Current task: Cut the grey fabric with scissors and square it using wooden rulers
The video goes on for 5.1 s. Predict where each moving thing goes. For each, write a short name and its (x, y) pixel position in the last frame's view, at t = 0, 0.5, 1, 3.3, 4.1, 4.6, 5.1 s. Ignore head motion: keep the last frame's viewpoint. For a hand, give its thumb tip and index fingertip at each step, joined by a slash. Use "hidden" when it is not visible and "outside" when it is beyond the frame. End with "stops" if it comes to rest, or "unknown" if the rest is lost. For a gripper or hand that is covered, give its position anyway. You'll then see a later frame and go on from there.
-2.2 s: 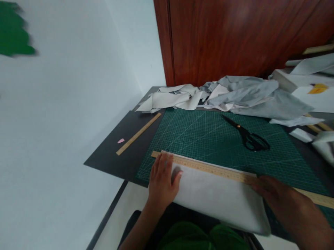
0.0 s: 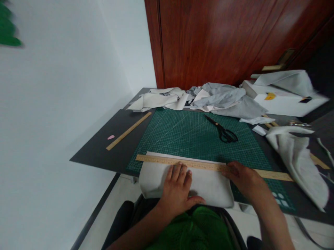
long wooden ruler: (215, 167) (217, 168) (217, 171) (219, 173) (222, 174) (222, 172) (221, 170)
left hand: (205, 200)/(191, 172) (208, 200)/(194, 164) (197, 183)/(194, 167) (195, 179)/(195, 169) (198, 185)/(194, 169) (203, 192)/(194, 166) (205, 194)/(194, 166)
right hand: (225, 170)/(227, 169) (228, 158)/(228, 150) (226, 124)/(227, 128) unknown

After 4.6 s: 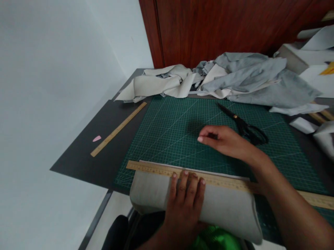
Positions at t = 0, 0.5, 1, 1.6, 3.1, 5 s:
long wooden ruler: (240, 185) (239, 183) (231, 180) (233, 181) (238, 189) (238, 189)
light grey rectangular fabric piece: (192, 196) (193, 196) (193, 200) (191, 193) (189, 198) (190, 206)
left hand: (215, 217)/(203, 181) (218, 221)/(203, 180) outside/(190, 236) (140, 207)/(139, 195) (133, 208)/(138, 201) (131, 210)/(135, 208)
right hand: (198, 139)/(201, 142) (194, 171)/(191, 168) (195, 171)/(192, 167) (194, 172)/(191, 166) (267, 245)/(254, 228) outside/(252, 245)

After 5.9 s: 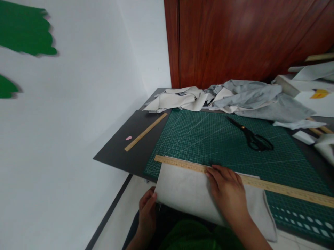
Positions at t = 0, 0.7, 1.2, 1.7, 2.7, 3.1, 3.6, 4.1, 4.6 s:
long wooden ruler: (247, 181) (251, 178) (251, 177) (253, 178) outside outside outside outside (296, 176)
light grey rectangular fabric piece: (209, 193) (206, 189) (205, 189) (207, 189) (209, 193) (194, 173) (199, 161) (202, 155) (200, 154)
left hand: (157, 193)/(156, 201) (160, 189)/(158, 194) (160, 186)/(158, 190) (163, 185)/(162, 190) (167, 195)/(167, 200) (173, 199)/(173, 200) (178, 208)/(183, 207) (221, 237)/(212, 197) (229, 212)/(215, 178)
right hand: (212, 174)/(208, 169) (211, 173)/(207, 169) (212, 174)/(206, 169) (213, 170)/(211, 164) (270, 192)/(267, 192) (214, 133)/(211, 123) (207, 166)/(204, 154) (218, 150)/(215, 139) (264, 159)/(267, 157)

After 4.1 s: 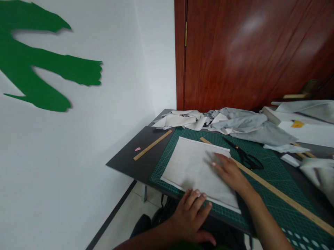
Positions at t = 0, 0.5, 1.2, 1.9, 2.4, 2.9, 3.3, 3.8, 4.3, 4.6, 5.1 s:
long wooden ruler: (269, 187) (273, 187) (287, 199) (292, 200) (256, 186) (259, 203) (251, 208) (252, 207) (244, 207) (230, 204) (226, 201)
left hand: outside/(209, 207) (226, 226)/(213, 192) (219, 227)/(220, 209) (221, 232)/(222, 210) (227, 243)/(229, 211) (250, 249)/(237, 211) (246, 246)/(232, 207) (243, 248)/(224, 211) (236, 233)/(224, 195) (222, 204)/(211, 195) (215, 197)/(211, 194)
right hand: (215, 165)/(213, 156) (258, 177)/(261, 176) (258, 176)/(257, 174) (267, 176)/(267, 172) (237, 173)/(232, 161) (228, 181)/(219, 170) (236, 196)/(228, 185) (246, 202)/(231, 193) (249, 206)/(234, 198) (234, 202)/(219, 194) (241, 208)/(225, 198)

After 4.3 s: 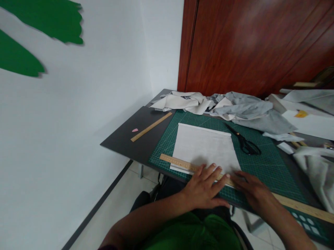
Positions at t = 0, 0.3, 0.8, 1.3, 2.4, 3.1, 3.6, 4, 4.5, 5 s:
long wooden ruler: (249, 189) (238, 186) (233, 184) (226, 178) (230, 182) (236, 186) (237, 187) (234, 185) stops
left hand: (230, 207)/(222, 176) (219, 183)/(208, 176) (212, 177)/(209, 175) (204, 168)/(201, 167) (206, 175)/(206, 173) (209, 180)/(204, 174) (208, 178)/(203, 174) (206, 175)/(204, 173) (207, 175)/(203, 172) (207, 175)/(201, 173)
right hand: (240, 185)/(227, 177) (228, 181)/(215, 175) (235, 186)/(220, 178) (230, 180)/(221, 173) (239, 184)/(229, 180) (252, 192)/(242, 189) (259, 196)/(245, 192) unknown

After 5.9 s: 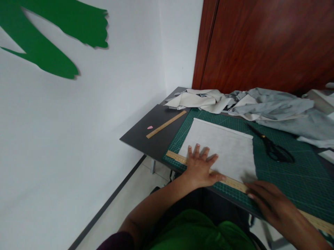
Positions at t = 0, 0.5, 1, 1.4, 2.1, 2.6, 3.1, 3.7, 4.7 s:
left hand: (225, 181)/(217, 156) (224, 179)/(216, 155) (223, 176)/(216, 155) (221, 174)/(214, 154) (218, 165)/(213, 154) (218, 167)/(214, 154) (219, 166)/(214, 153) (215, 164)/(214, 153) (213, 160)/(215, 151)
right hand: (251, 195)/(244, 188) (249, 195)/(244, 187) (249, 193)/(244, 186) (248, 192)/(242, 185) (248, 193)/(242, 185) (247, 193)/(243, 185) (247, 193)/(242, 185) (247, 193)/(242, 185) (262, 193)/(253, 186)

